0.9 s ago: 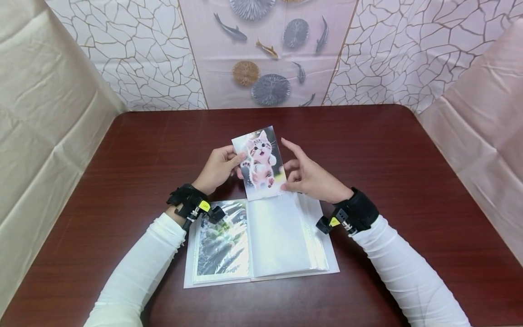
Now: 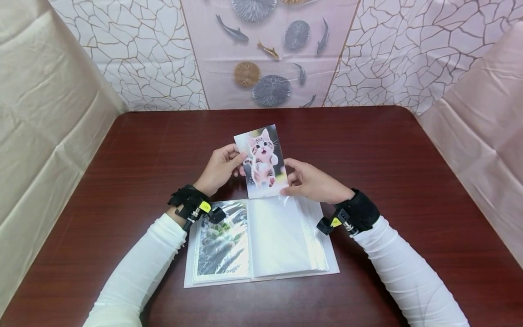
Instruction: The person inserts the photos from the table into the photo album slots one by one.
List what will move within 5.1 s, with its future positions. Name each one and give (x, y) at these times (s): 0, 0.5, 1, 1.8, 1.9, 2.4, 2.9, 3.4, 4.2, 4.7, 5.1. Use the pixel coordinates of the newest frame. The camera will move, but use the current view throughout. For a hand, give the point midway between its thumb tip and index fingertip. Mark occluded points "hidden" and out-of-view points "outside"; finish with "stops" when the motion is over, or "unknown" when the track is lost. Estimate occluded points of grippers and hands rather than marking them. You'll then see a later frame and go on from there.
kitten photo: (262, 163) (261, 160) (262, 163) (262, 165) (263, 166) (263, 170) (264, 171) (264, 176) (267, 184) (267, 187) (268, 191)
left hand: (252, 156) (252, 154) (252, 157) (251, 148) (251, 149) (252, 150) (253, 151) (256, 155) (257, 161) (259, 162) (259, 165)

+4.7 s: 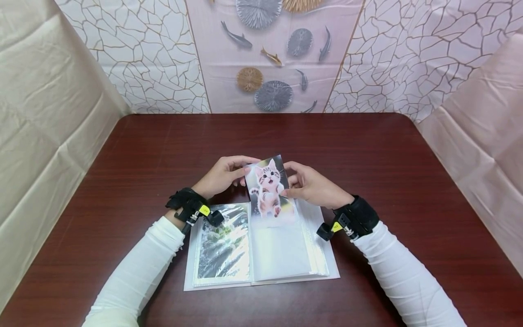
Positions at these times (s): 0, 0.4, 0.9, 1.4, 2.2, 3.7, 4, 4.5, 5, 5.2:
kitten photo: (269, 191) (270, 194) (270, 200) (271, 204) (272, 210) (274, 220) (274, 223) (277, 230) (278, 234) (277, 234)
left hand: (260, 166) (261, 168) (263, 173) (263, 177) (264, 181) (266, 188) (267, 189) (268, 191) stops

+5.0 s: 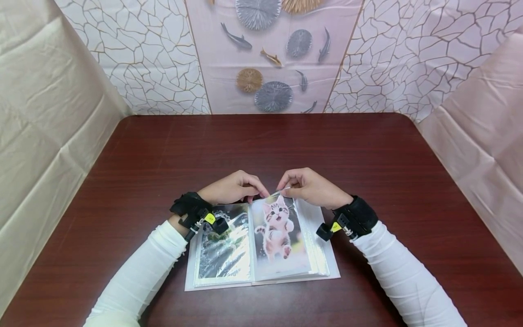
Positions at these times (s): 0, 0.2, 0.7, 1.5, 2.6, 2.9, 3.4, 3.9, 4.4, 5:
white photo album: (259, 243) (259, 243) (259, 243) (259, 243) (257, 242) (258, 241) (266, 240) (280, 239) (285, 237) (287, 236)
left hand: (269, 194) (269, 194) (268, 194) (218, 200) (214, 197) (226, 192) (234, 185) (251, 191) (266, 199) (268, 207)
right hand: (285, 192) (285, 191) (283, 195) (281, 201) (280, 207) (281, 207) (280, 206) (273, 198) (278, 189) (291, 199)

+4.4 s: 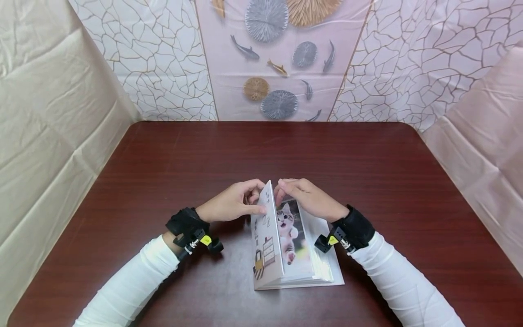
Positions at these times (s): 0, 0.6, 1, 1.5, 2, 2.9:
white photo album: (289, 242) (291, 241) (292, 242) (292, 242) (280, 239) (272, 231)
left hand: (271, 203) (273, 212) (271, 211) (271, 209) (265, 200) (257, 191)
right hand: (283, 194) (295, 204) (302, 205) (302, 207) (296, 210) (288, 200)

